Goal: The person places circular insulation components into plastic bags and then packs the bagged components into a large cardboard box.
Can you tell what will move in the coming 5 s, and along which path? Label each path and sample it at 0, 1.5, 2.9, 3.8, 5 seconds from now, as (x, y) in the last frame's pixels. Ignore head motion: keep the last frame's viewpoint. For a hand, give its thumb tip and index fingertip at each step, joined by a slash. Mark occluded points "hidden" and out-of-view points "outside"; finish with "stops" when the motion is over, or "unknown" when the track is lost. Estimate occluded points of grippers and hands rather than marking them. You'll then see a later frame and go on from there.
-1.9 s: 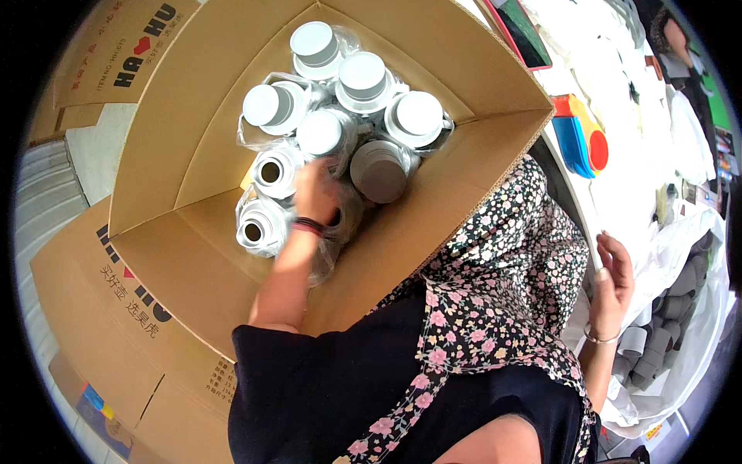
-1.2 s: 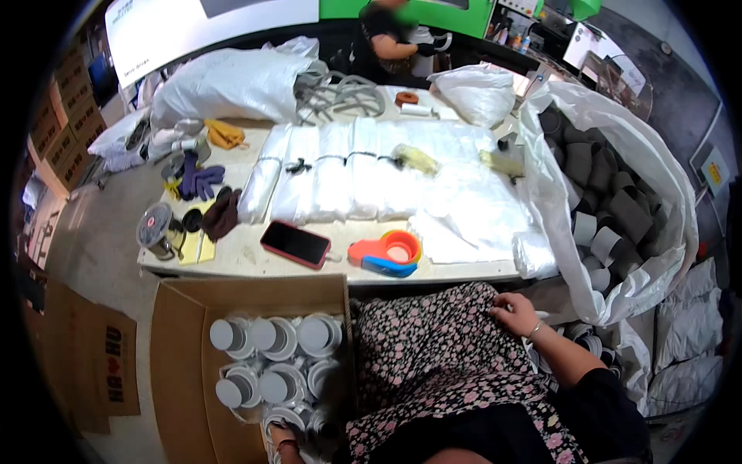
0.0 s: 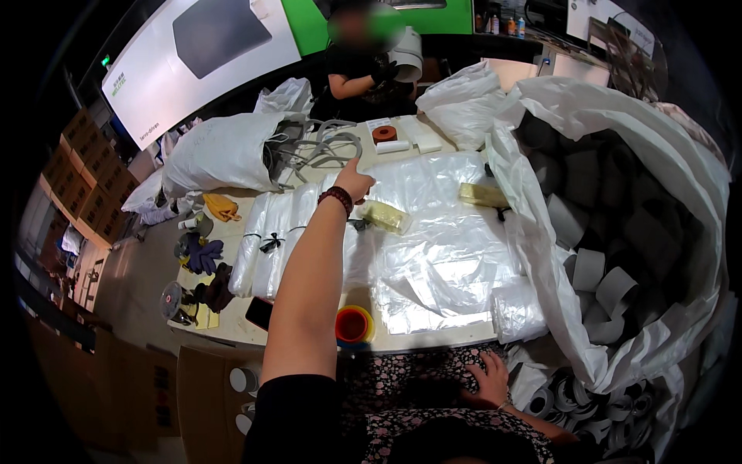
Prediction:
grey thermos shell with handle: hidden (381, 323) (471, 379) (463, 409) (461, 389)
grey threaded thermos base: hidden hidden hidden (523, 384) (503, 355)
left hand: (374, 180)/(357, 158) (323, 338)/(346, 329) (412, 411)/(408, 390) (413, 438)/(405, 418) (428, 413)/(412, 393)
right hand: (462, 390)/(469, 367) (466, 398)/(445, 385) (567, 355)/(575, 350) (556, 405)/(572, 354) (509, 269)/(501, 252)

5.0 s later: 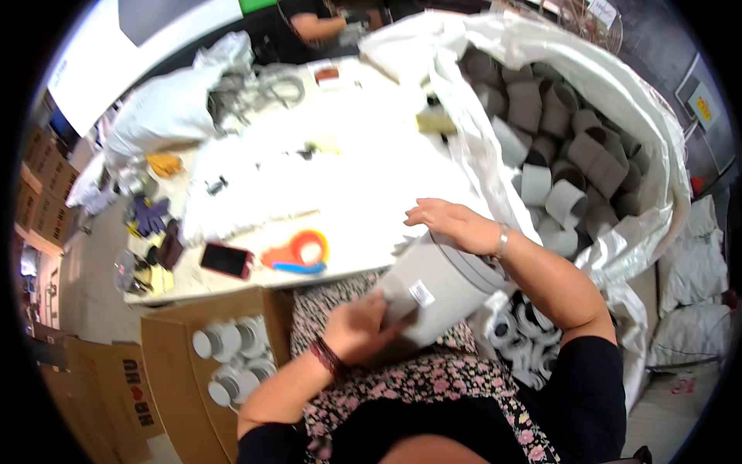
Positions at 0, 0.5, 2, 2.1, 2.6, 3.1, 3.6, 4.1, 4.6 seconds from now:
grey thermos shell with handle: (431, 292) (395, 275) (349, 281) (341, 282) (365, 241) (365, 241) (364, 259) (192, 422) (227, 413)
grey threaded thermos base: (466, 258) (425, 218) (308, 243) (305, 247) (341, 208) (341, 208) (359, 209) hidden hidden
clear plastic bag: hidden hidden hidden hidden (403, 163) (353, 169) (361, 243) (229, 379) (233, 413)
left hand: (402, 325)/(381, 307) (359, 282)/(352, 276) (315, 334)/(312, 320) (317, 336)/(313, 324) (299, 228)/(297, 217) (276, 165)/(285, 158) (328, 367)/(334, 361) (232, 440)/(208, 414) (223, 415)/(212, 414)
right hand: (463, 163)/(453, 152) (440, 205)/(428, 185) (386, 265)/(387, 264) (381, 239)/(385, 235) (412, 161)/(396, 166) (429, 147)/(427, 140) (427, 315)/(418, 312) (241, 371)/(211, 354) (399, 279)/(398, 264)

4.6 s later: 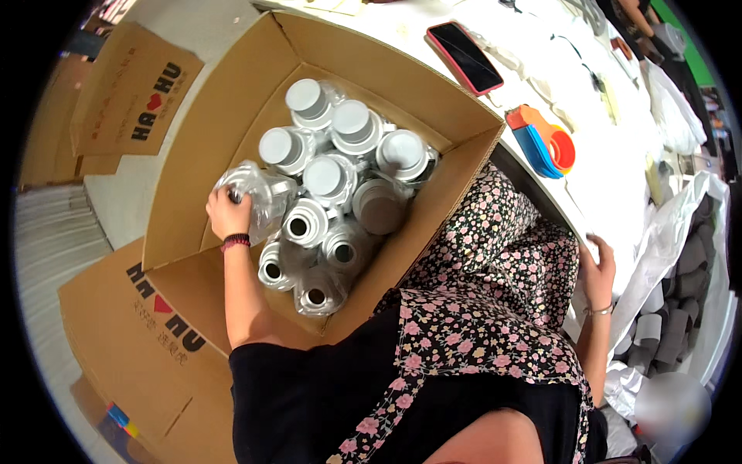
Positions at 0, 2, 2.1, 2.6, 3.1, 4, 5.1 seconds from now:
grey thermos shell with handle: (255, 200) (260, 218) stops
clear plastic bag: (255, 200) (259, 221) stops
stack of grey cup caps: hidden (389, 203) (289, 192) (388, 212) (394, 201) (371, 201) (398, 221)
grey plastic cup cap: hidden (527, 185) (598, 175) hidden hidden hidden hidden
grey plastic cup cap: hidden (557, 276) (658, 249) (463, 320) (467, 324) (489, 289) (476, 320)
left hand: (244, 197)/(231, 187) (375, 261)/(308, 178) (289, 259)/(235, 200) (383, 274)/(305, 197) (379, 271)/(308, 190) (383, 268)/(321, 208) (384, 286)/(382, 265)
right hand: (580, 251)/(586, 240) (560, 220)/(577, 202) (620, 208)/(631, 183) (455, 264)/(448, 227) (472, 248)/(458, 225) (462, 262)/(443, 236) (469, 261)/(454, 246)

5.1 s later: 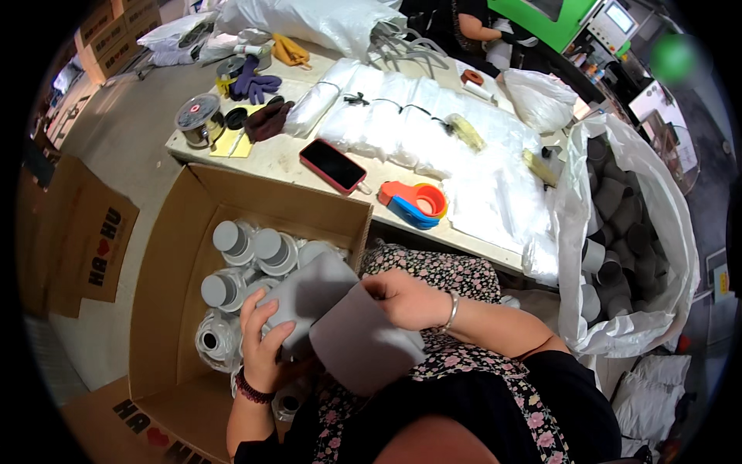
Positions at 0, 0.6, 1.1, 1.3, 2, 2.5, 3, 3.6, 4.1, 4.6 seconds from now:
stack of grey cup caps: (304, 299) (304, 299) (257, 302) (250, 334) (251, 339) (246, 338) (239, 337) stops
grey plastic cup cap: hidden hidden (322, 246) (361, 233) (360, 230) (341, 235) (281, 347) hidden hidden (278, 390)
grey plastic cup cap: (365, 340) (382, 316) (335, 318) (386, 298) (370, 307) (210, 319) (197, 332) stops
grey plastic cup cap: hidden hidden hidden hidden hidden hidden hidden (594, 249) (591, 247) (197, 347)
left hand: (314, 351)/(294, 326) (302, 338)/(268, 302) (244, 312)/(219, 288) (262, 343)/(239, 318) (270, 350)/(243, 331) (232, 322)/(202, 314) (288, 377)/(260, 318) (238, 358)/(225, 350) (430, 284)/(437, 244) (194, 345)/(177, 346)
right hand: (360, 309)/(348, 303) (377, 281)/(366, 281) (380, 266)/(368, 261) (421, 255)/(411, 246) (377, 231)/(364, 238) (363, 232)/(356, 226) (303, 320)/(288, 301) (582, 247)/(597, 239) (592, 257)/(606, 244) (457, 270)/(441, 248)

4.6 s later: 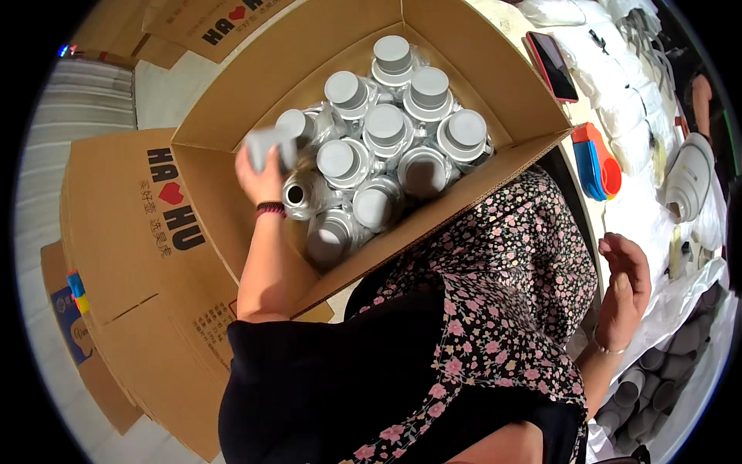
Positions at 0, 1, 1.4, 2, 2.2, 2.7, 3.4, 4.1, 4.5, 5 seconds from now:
grey thermos shell with handle: (690, 177) (665, 213) (629, 232) (587, 248) (587, 269) (591, 356) (613, 325) (604, 317) (600, 318) (594, 275)
grey threaded thermos base: hidden hidden hidden (445, 369) (449, 366) (578, 401) (633, 346) (630, 334) (631, 337) (645, 278)
left hand: (270, 145)/(247, 138) (604, 153)/(603, 135) (634, 269)/(638, 245) (611, 262)/(626, 240) (590, 290)/(608, 264) (577, 364)/(594, 350) (617, 318)/(632, 302) (606, 309)/(611, 292) (608, 300)/(615, 286) (609, 236)/(606, 232)
right hand: (623, 275)/(618, 239) (625, 281)/(621, 260) (505, 379)/(504, 375) (448, 366)/(445, 369) (460, 371)/(453, 379) (559, 434)/(586, 419) (641, 375)/(643, 356) (650, 350)/(642, 336) (692, 315)/(692, 294) (671, 323)/(670, 301)

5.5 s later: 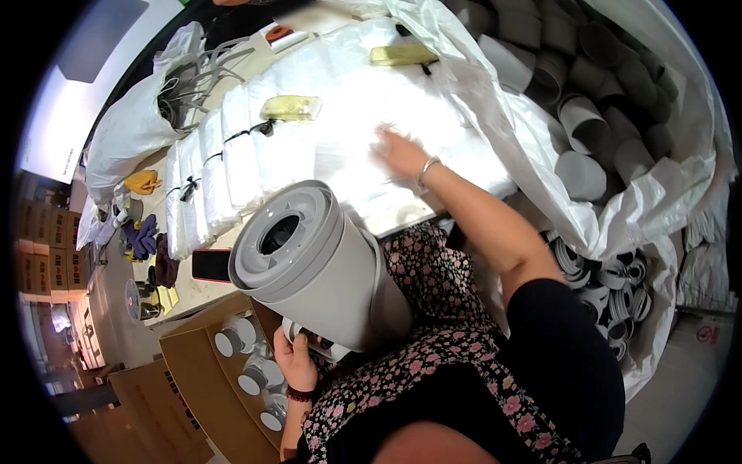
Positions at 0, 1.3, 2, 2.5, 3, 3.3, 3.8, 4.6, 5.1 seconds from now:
grey thermos shell with handle: (330, 276) (345, 262) (321, 351) (261, 453) (292, 428) hidden hidden (258, 448) (286, 433)
grey threaded thermos base: (282, 235) (324, 201) hidden hidden hidden hidden hidden hidden hidden
clear plastic bag: (365, 151) (248, 123) (302, 363) (258, 453) (292, 428) hidden hidden (258, 449) (286, 431)
grey plastic cup cap: (583, 124) (583, 124) (583, 124) (583, 124) (583, 124) (583, 124) (586, 120) (247, 414) (286, 445)
left hand: (299, 335)/(298, 324) (251, 201)/(251, 200) (333, 390)/(309, 377) (268, 443)/(255, 442) (295, 434)/(278, 432) (264, 387)/(250, 373) outside (251, 417)/(230, 418) (278, 444)/(265, 449)
right hand: (365, 194)/(363, 198) (391, 78)/(383, 78) (306, 314)/(286, 314) outside outside (367, 325)/(365, 301) (604, 119)/(605, 102) (296, 334)/(266, 320) (432, 273)/(434, 250)

